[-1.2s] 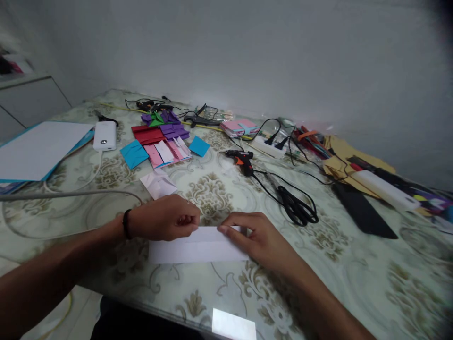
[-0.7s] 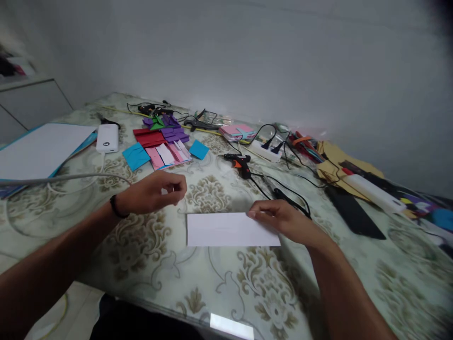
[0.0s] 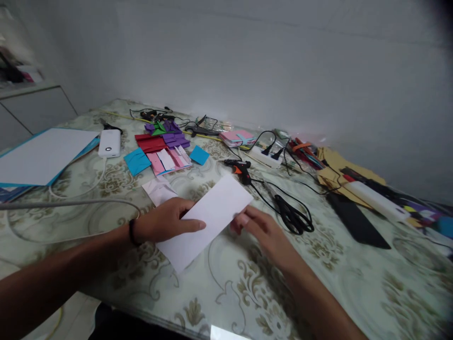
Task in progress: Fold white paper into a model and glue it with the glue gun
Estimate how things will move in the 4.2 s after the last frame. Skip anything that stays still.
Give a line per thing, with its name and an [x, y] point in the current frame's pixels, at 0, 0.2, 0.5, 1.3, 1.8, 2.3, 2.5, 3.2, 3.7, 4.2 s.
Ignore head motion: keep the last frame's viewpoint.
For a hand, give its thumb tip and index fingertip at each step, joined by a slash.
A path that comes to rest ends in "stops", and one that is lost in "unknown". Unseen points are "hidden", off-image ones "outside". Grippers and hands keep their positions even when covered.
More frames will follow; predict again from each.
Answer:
folded white paper strip: [206, 220] [208, 225] [204, 232] [196, 258] [197, 287] [204, 291] [204, 291] [186, 224] [200, 279] [202, 261]
left hand: [205, 227]/[201, 227] [207, 232]/[201, 233] [208, 238]/[198, 245] [209, 253]/[210, 256] [214, 235]/[211, 234] [214, 235]/[211, 238] [212, 233]/[210, 238] [179, 173]/[175, 178] [208, 220]/[206, 223] [209, 231]/[209, 229]
right hand: [237, 215]/[235, 228] [210, 237]/[216, 254] [210, 238]/[220, 259] [231, 219]/[233, 246] [216, 232]/[226, 258] [210, 236]/[225, 256] [210, 238]/[227, 257] [218, 259]/[230, 277] [199, 247]/[208, 261] [211, 230]/[207, 231]

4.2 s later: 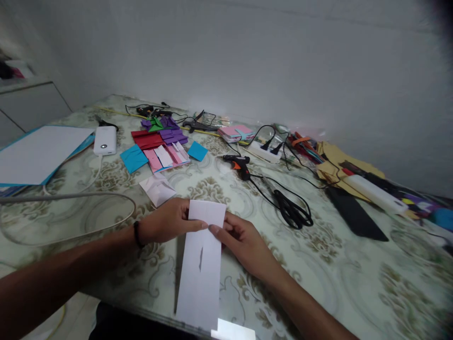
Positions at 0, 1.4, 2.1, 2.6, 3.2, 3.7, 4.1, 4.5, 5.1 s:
folded white paper strip: [202, 258] [209, 224] [207, 245] [199, 259] [191, 250] [197, 281] [206, 266] [199, 266] [199, 244]
left hand: [208, 228]/[208, 226] [210, 226]/[212, 214] [204, 221]/[204, 222] [207, 227]/[202, 234] [202, 214]/[194, 223] [201, 245]/[199, 250] [202, 217]/[195, 226] [207, 234]/[205, 242] [200, 208]/[195, 219]
right hand: [210, 227]/[206, 228] [216, 220]/[219, 222] [223, 219]/[215, 216] [209, 230]/[210, 240] [229, 221]/[228, 234] [214, 252]/[221, 259] [221, 237]/[229, 247] [208, 235]/[214, 239] [228, 218]/[228, 226]

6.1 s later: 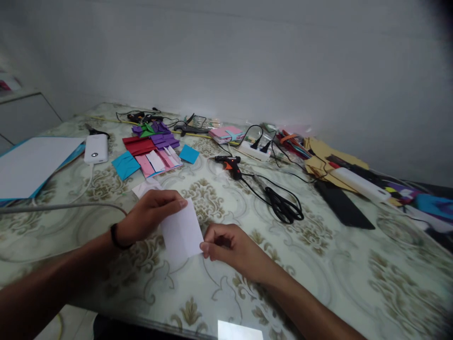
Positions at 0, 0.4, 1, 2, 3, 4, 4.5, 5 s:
folded white paper strip: [181, 231] [183, 248] [191, 269] [192, 258] [211, 257] [215, 266] [202, 237] [199, 263]
left hand: [187, 202]/[177, 218] [194, 219]/[185, 230] [195, 238]/[188, 246] [199, 232]/[185, 242] [193, 242]/[213, 217] [195, 255]/[217, 234] [196, 223]/[197, 226] [200, 226]/[201, 224]
right hand: [199, 246]/[208, 256] [207, 224]/[208, 238] [202, 237]/[206, 252] [204, 232]/[224, 251] [209, 219]/[209, 238] [208, 223]/[207, 241] [226, 205]/[206, 225] [205, 228]/[202, 238]

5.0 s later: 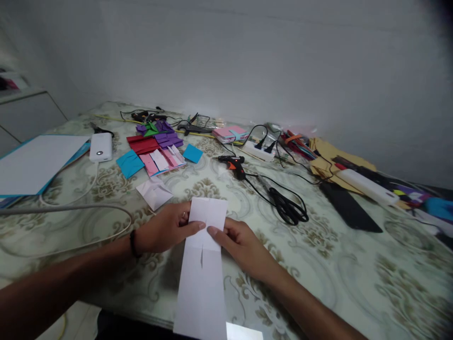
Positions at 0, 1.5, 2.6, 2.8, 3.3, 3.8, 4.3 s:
folded white paper strip: [202, 263] [202, 245] [195, 236] [196, 236] [195, 233] [196, 241] [188, 262]
left hand: [204, 226]/[204, 223] [202, 223]/[206, 212] unknown
right hand: [209, 227]/[206, 237] [213, 222]/[208, 208] [211, 224]/[212, 200] [213, 223]/[212, 200] [213, 224]/[213, 199] [213, 222]/[212, 225] [205, 233]/[216, 246]

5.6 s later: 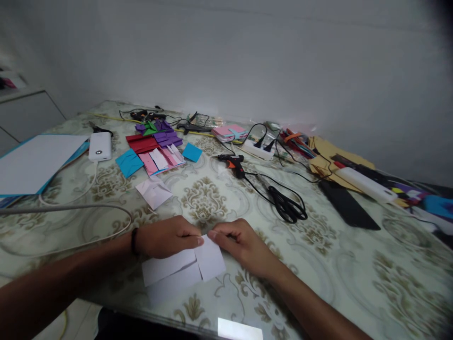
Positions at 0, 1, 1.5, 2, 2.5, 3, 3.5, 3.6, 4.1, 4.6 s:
folded white paper strip: [183, 267] [183, 259] [185, 257] [182, 259] [186, 253] [191, 249] [192, 252] [192, 257] [184, 281] [182, 281]
left hand: [204, 240]/[183, 244] [204, 235]/[183, 240] [204, 226]/[184, 235] [202, 234]/[186, 237] unknown
right hand: [208, 231]/[227, 250] [207, 228]/[225, 246] [209, 224]/[215, 239] [206, 228]/[208, 241] [209, 221]/[211, 238] [205, 227]/[214, 249] [208, 227]/[215, 246] [209, 226]/[216, 247] [202, 244]/[215, 258] [215, 240]/[223, 259]

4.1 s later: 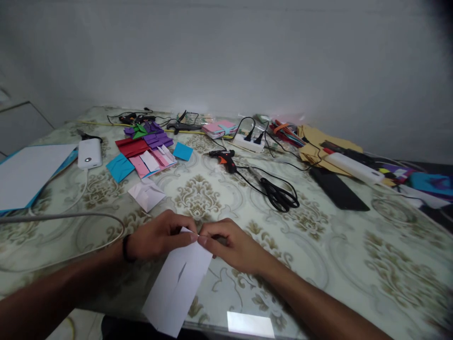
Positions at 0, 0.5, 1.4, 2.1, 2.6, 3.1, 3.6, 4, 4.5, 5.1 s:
folded white paper strip: [178, 280] [176, 281] [202, 285] [202, 285] [203, 290] [199, 263] [191, 255] [178, 260] [180, 261] [179, 273]
left hand: [199, 238]/[191, 247] [194, 229]/[186, 241] [187, 227]/[176, 235] [199, 236]/[194, 245] [201, 239]/[196, 253] [194, 214]/[191, 224] [195, 230]/[194, 230] [195, 235]/[188, 241] [196, 232]/[181, 242] [191, 238]/[187, 242]
right hand: [194, 243]/[209, 255] [207, 237]/[217, 255] [208, 243]/[224, 255] [201, 234]/[216, 251] [205, 240]/[218, 254] [202, 233]/[220, 248] [201, 222]/[209, 230] [201, 224]/[212, 238] [201, 224]/[212, 239] [197, 230]/[198, 235]

